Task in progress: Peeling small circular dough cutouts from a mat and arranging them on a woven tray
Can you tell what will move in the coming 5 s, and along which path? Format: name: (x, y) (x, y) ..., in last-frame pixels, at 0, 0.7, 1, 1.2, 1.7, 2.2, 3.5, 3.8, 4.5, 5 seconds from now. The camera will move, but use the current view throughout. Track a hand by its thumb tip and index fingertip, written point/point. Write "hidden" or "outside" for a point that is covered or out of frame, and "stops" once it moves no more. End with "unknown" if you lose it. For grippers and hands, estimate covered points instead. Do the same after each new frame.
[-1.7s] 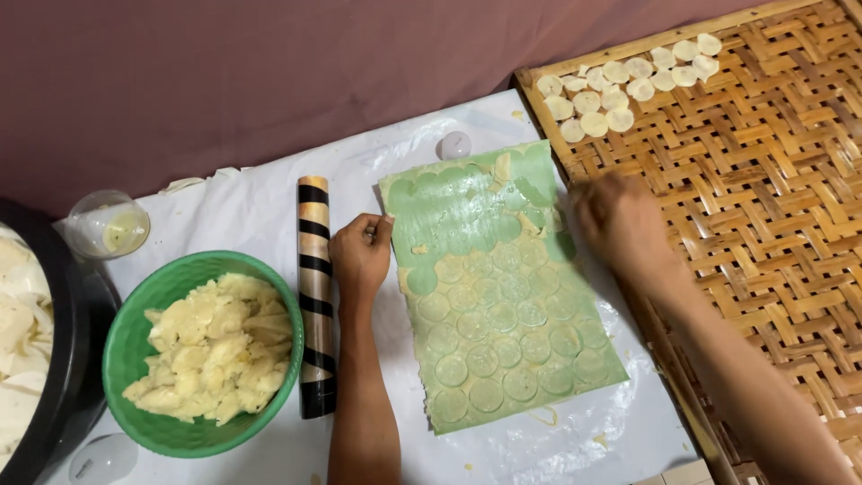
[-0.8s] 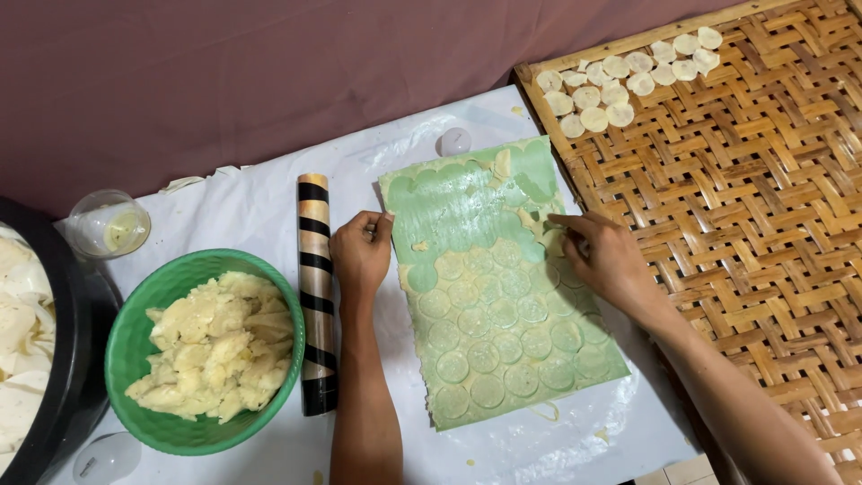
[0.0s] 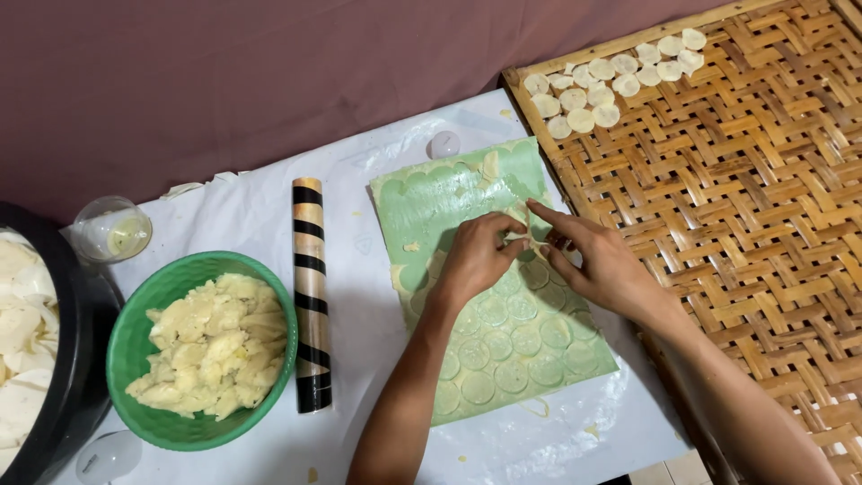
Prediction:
small round dough cutout: (536, 245) (590, 154) (624, 108) stops
small round dough cutout: (493, 253) (493, 253) (493, 253) (493, 253) (493, 253) (495, 254) (569, 197) (624, 136) (645, 98) (651, 96)
left hand: (524, 246)/(524, 231) (434, 211)/(434, 204) (422, 214)/(422, 208) (411, 216)/(413, 205) (389, 220)/(391, 206) (389, 213)/(384, 209) (379, 209)/(382, 201) stops
right hand: (548, 253)/(536, 204) (604, 156)/(602, 145) (634, 105)/(640, 96) (640, 105)/(647, 104) (641, 122)/(653, 107) (506, 254)/(500, 245) (585, 198)/(581, 187) (639, 134)/(641, 126) (651, 94)/(660, 83) (484, 260)/(479, 249)

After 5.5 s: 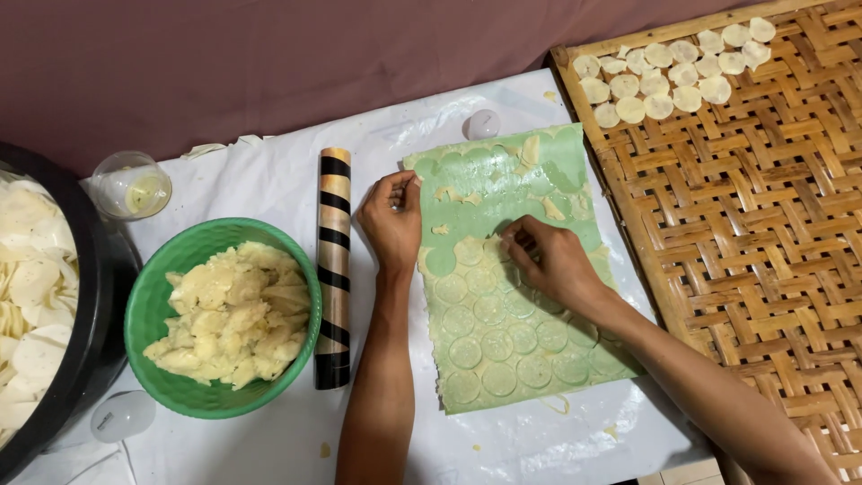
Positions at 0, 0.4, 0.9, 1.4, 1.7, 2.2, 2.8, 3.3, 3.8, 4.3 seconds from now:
small round dough cutout: (497, 244) (536, 210) (708, 112) (738, 80) (741, 82) (744, 75) stops
small round dough cutout: (469, 251) (469, 251) (469, 251) (469, 251) (469, 251) (469, 251) (465, 241) (535, 202) (709, 107) (768, 67)
left hand: (413, 182)/(412, 175) (416, 183)/(413, 176) (417, 183)/(415, 175) (422, 184)/(418, 176) (420, 180)/(418, 173) (415, 178)/(413, 171) (413, 175)/(414, 169) (398, 177)/(399, 182) (427, 200)/(433, 179) (435, 200)/(434, 173)
right hand: (512, 251)/(510, 237) (549, 213)/(548, 204) (716, 107)/(720, 102) (753, 69)/(748, 72) (746, 77)/(776, 62) (492, 242)/(482, 228) (482, 243)/(479, 231) (546, 204)/(550, 194) (717, 104)/(727, 100) (787, 66)/(785, 61)

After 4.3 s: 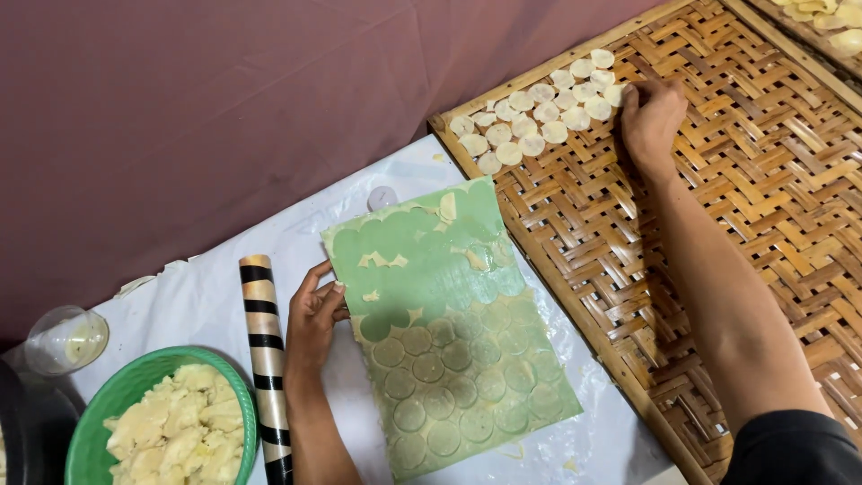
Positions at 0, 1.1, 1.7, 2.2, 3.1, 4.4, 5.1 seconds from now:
green mat with dough cutouts: (448, 323) (446, 322) (427, 306) (405, 267) (393, 288) (406, 287) (406, 295)
small round dough cutout: hidden hidden hidden hidden (399, 298) (418, 251) (416, 235)
left hand: (344, 289)/(341, 261) (341, 282)/(351, 268) (323, 267)/(331, 254) (294, 275)/(298, 259) (294, 271)/(307, 252) (303, 270)/(306, 251) (329, 274)/(312, 243)
right hand: (633, 89)/(631, 85) (619, 91)/(621, 87) (625, 100)/(628, 107) (475, 232)/(482, 222) (392, 308)/(388, 300) (428, 247)/(423, 242) (420, 240)/(421, 232)

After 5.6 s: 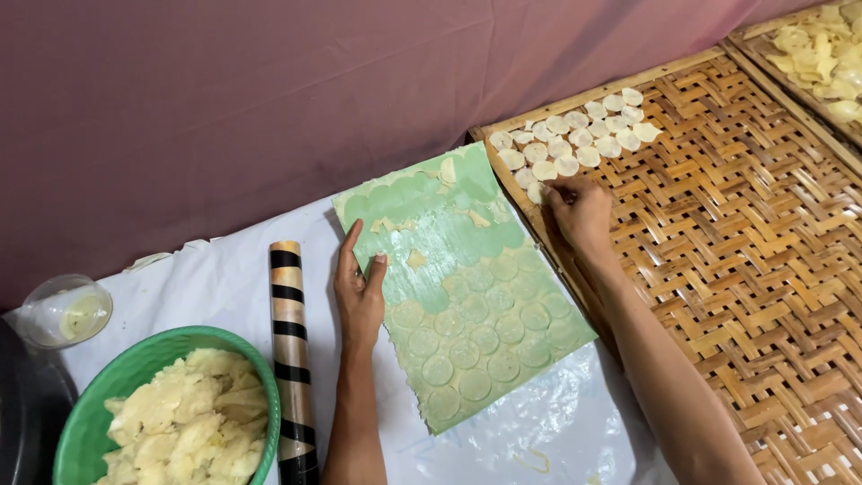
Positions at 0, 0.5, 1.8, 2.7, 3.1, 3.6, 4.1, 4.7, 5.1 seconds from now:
small round dough cutout: (408, 314) (408, 314) (404, 302) (556, 190) (557, 183) stops
small round dough cutout: hidden hidden hidden hidden hidden hidden (441, 317) (442, 323) (526, 231)
left hand: (378, 257)/(358, 222) (380, 256)/(361, 220) (347, 249)/(348, 227) stops
right hand: (546, 192)/(547, 184) (548, 191)/(548, 187) (406, 313)/(401, 302) (569, 190)/(572, 187) (566, 183)/(566, 178) (554, 199)/(559, 178) (449, 325)/(431, 304) (452, 320)/(450, 311) (539, 234)/(541, 221)

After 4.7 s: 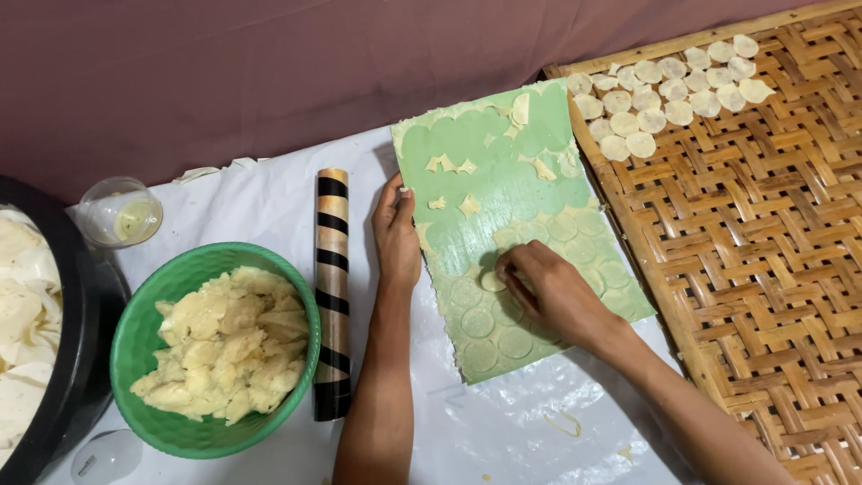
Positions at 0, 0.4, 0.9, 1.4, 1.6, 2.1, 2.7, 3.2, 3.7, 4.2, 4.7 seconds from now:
small round dough cutout: (493, 280) (595, 196) (669, 139) stops
small torn dough piece: hidden hidden hidden hidden hidden hidden (500, 222) (509, 195) (519, 202) (525, 215) (528, 216)
right hand: (504, 279)/(502, 270) (610, 201)/(615, 187) (685, 134)/(686, 134) (637, 160)/(658, 132) (508, 267)/(499, 244) (486, 273)/(482, 267) (502, 229)/(507, 221) (529, 209)/(521, 198) (531, 206)/(523, 190) (542, 219)/(524, 209) (543, 207)/(532, 201)

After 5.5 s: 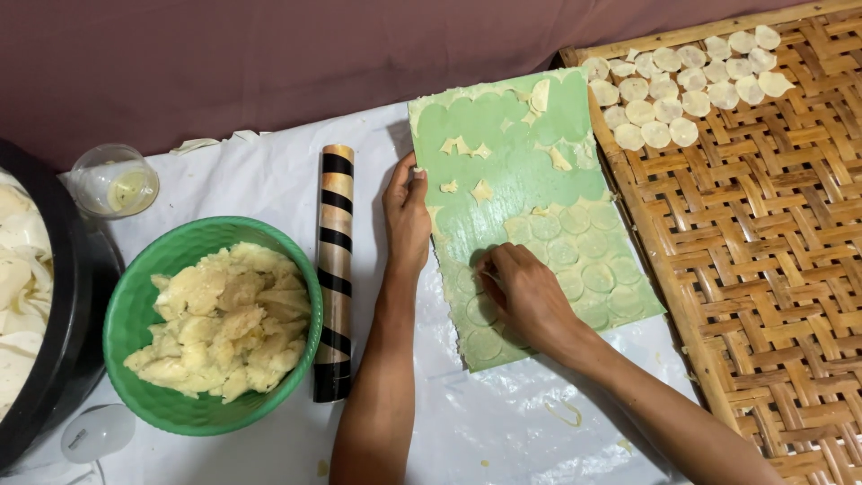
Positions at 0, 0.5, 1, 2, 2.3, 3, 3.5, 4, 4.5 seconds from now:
small round dough cutout: (470, 280) (471, 279) (547, 235) (719, 135) stops
small round dough cutout: (575, 221) (575, 221) (575, 221) (575, 221) (575, 221) (575, 221) (575, 221) (579, 220) (667, 184)
right hand: (485, 284)/(483, 271) (484, 279)/(483, 268) (560, 231)/(557, 218) (725, 133)/(736, 115) (620, 224)/(622, 214) (605, 213)/(602, 198) (600, 217)/(598, 205) (595, 229)/(596, 213) (690, 187)/(700, 174)

